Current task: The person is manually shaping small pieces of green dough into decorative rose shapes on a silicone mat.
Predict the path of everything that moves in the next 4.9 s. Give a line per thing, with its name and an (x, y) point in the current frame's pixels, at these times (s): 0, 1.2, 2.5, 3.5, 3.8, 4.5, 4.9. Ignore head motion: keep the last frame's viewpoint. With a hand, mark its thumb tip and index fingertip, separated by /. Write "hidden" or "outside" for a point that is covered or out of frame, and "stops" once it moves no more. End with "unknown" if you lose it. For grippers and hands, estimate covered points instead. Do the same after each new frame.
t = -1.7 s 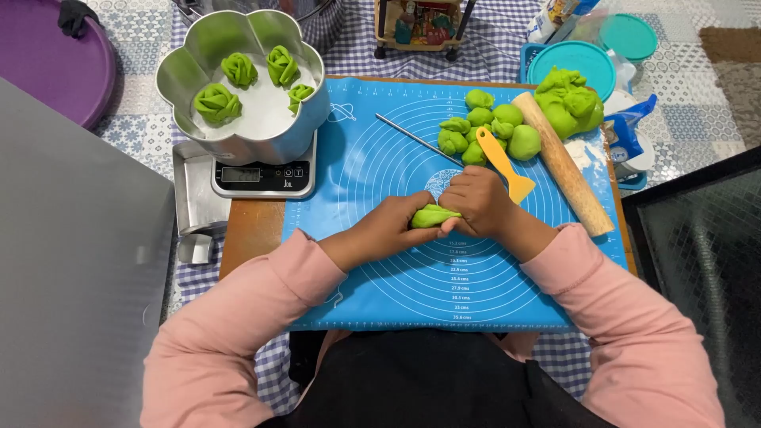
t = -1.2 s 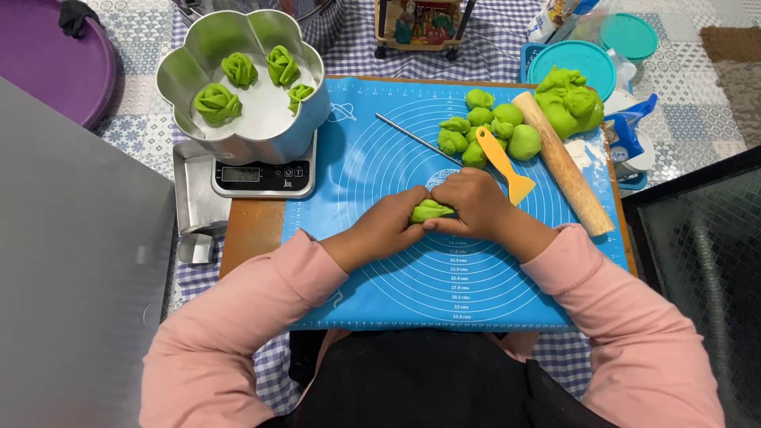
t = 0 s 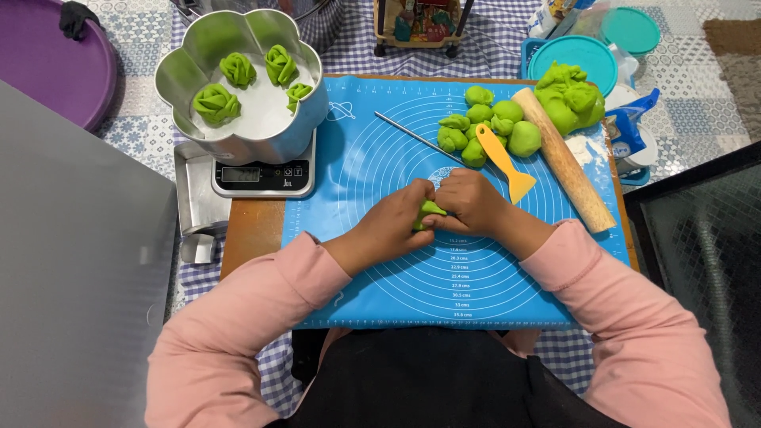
small piece of green dough: (428, 213) (424, 220) (420, 203) (418, 209) (410, 208) (408, 212) (402, 201)
left hand: (429, 230)/(431, 195) (432, 230)/(426, 212) (431, 222)/(429, 174) (427, 209)/(419, 207) (425, 201)/(425, 209) (420, 211)/(430, 195) (423, 198)/(420, 191)
right hand: (419, 220)/(447, 214) (418, 227)/(442, 217) (417, 210)/(435, 203) (427, 197)/(446, 202) (422, 203)/(435, 203) (468, 132)/(472, 119) (471, 129)/(464, 129)

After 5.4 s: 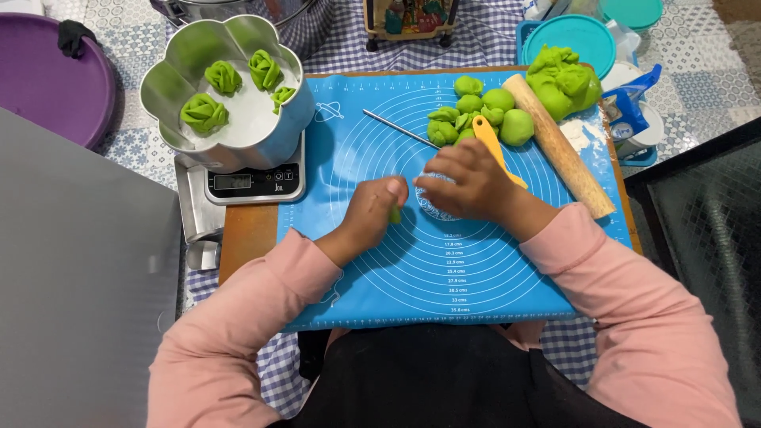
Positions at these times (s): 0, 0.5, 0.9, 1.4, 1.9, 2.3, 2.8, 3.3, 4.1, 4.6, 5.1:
small piece of green dough: (395, 213) (407, 187) (424, 196) (453, 195) (439, 176) (435, 201) (432, 214) (450, 188) (426, 200) (410, 229) (410, 207)
left hand: (392, 177)/(401, 211) (388, 201)/(388, 136) (393, 212)/(421, 163) (388, 190)/(392, 139) (419, 206)/(422, 168) (418, 210)/(423, 202) (421, 212)/(423, 217) (424, 212)/(432, 193) (415, 205)/(412, 220) (423, 239)/(421, 224) (423, 208)/(413, 196)
right hand: (421, 190)/(421, 182) (407, 202)/(398, 174) (415, 204)/(409, 180) (419, 206)/(441, 196) (422, 193)/(427, 166) (421, 217)/(415, 215) (416, 237)/(418, 205) (429, 186)/(431, 183) (431, 223)/(421, 191) (421, 252)/(395, 205) (398, 233)/(412, 198)

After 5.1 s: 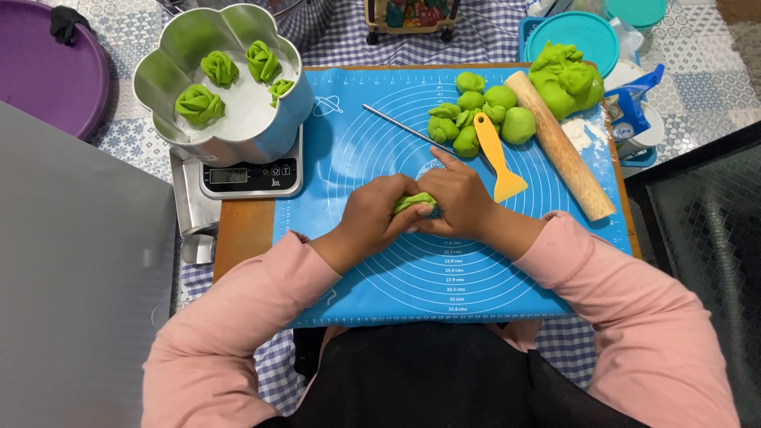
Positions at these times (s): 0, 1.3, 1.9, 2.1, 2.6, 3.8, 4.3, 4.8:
small piece of green dough: (414, 203) (416, 195) (421, 199) (423, 199) (411, 184) (421, 210) (421, 205) (411, 195)
left hand: (427, 204)/(416, 192) (420, 206)/(413, 174) (422, 203)/(427, 179) (415, 195)/(424, 180) (403, 194)/(404, 153) (416, 213)/(423, 209) (427, 210)/(415, 209) (402, 200)/(413, 193)
right hand: (401, 229)/(416, 194) (407, 211)/(417, 186) (428, 211)/(436, 207) (413, 224)/(437, 207) (408, 213)/(435, 200) (404, 230)/(422, 197) (407, 219)/(428, 200) (406, 209)/(420, 191)

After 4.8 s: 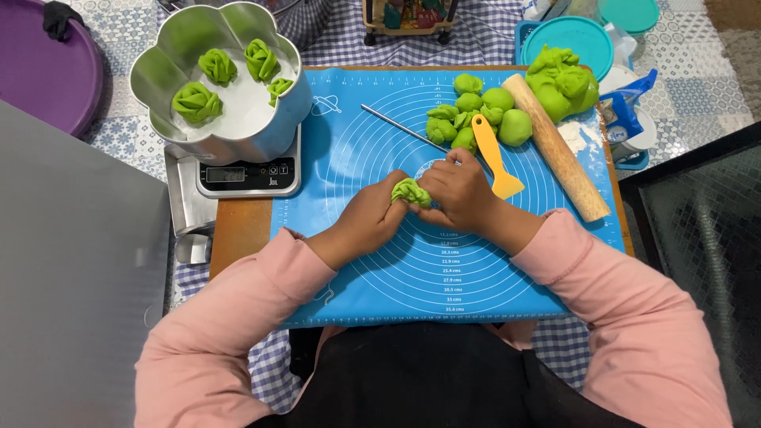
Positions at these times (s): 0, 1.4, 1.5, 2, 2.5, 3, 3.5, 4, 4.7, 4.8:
small piece of green dough: (410, 193) (425, 189) (428, 193) (435, 185) (410, 196) (408, 194) (417, 187) (405, 192) (413, 193) (414, 193)
left hand: (401, 198)/(412, 191) (421, 214)/(430, 186) (420, 218)/(437, 181) (429, 219)/(440, 175) (425, 209)/(421, 195) (410, 190)/(413, 186) (424, 205)/(420, 169) (399, 193)/(408, 186) (423, 208)/(413, 191) (424, 207)/(414, 192)
right hand: (405, 207)/(419, 188) (416, 208)/(436, 201) (410, 212)/(430, 200) (420, 198)/(429, 199) (408, 238)/(439, 211) (401, 220)/(429, 201) (422, 186)/(440, 203) (402, 222)/(421, 194) (406, 207)/(435, 199) (409, 210)/(439, 201)

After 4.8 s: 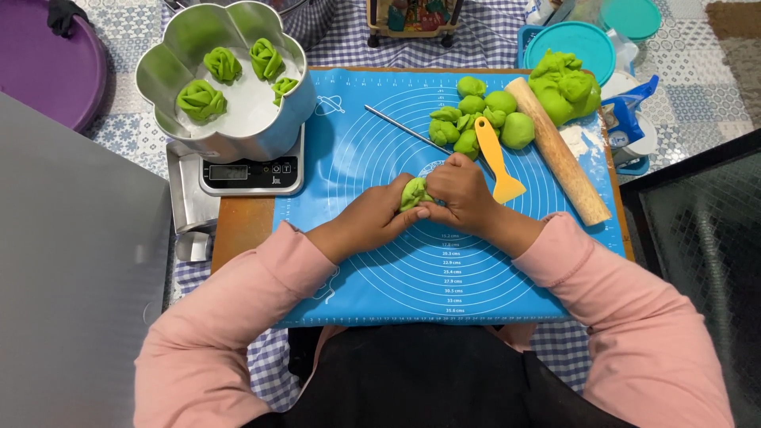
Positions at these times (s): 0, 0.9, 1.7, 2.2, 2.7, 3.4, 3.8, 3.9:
small piece of green dough: (415, 194) (421, 212) (417, 193) (408, 187) stops
left hand: (425, 208)/(415, 193) (429, 244)/(423, 204) (421, 205)/(414, 181) (405, 192)/(410, 178) (423, 199)/(412, 184) (400, 191)/(413, 188) (414, 203)/(413, 178) (415, 201)/(408, 168)
right hand: (410, 210)/(440, 202) (409, 232)/(423, 201) (430, 208)/(432, 204) (415, 206)/(436, 205) (414, 197)/(430, 197) (414, 193)/(427, 197) (413, 188)/(435, 196) (413, 188)/(433, 196)

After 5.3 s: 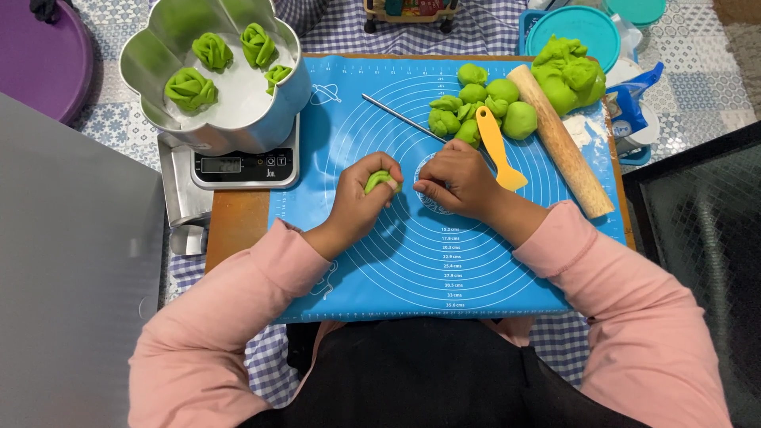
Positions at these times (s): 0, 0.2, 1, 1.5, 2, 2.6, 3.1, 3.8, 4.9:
small piece of green dough: (380, 182) (375, 191) (366, 172) (374, 176) (375, 180) (379, 186) (376, 169) (417, 187) (411, 193)
left hand: (386, 185)/(401, 182) (399, 178)/(390, 207) (391, 156)/(382, 164) (406, 168)/(391, 179) (409, 178)/(386, 188) (415, 186)/(397, 180) (397, 166)/(384, 154) (427, 197)/(421, 173) (425, 205)/(413, 205)
right hand: (411, 182)/(422, 187) (412, 180)/(422, 186) (411, 180)/(423, 188) (411, 180)/(423, 188) (411, 180)/(423, 187) (410, 182)/(422, 188) (410, 180)/(422, 188) (408, 202)/(417, 184) (410, 225)/(412, 180)

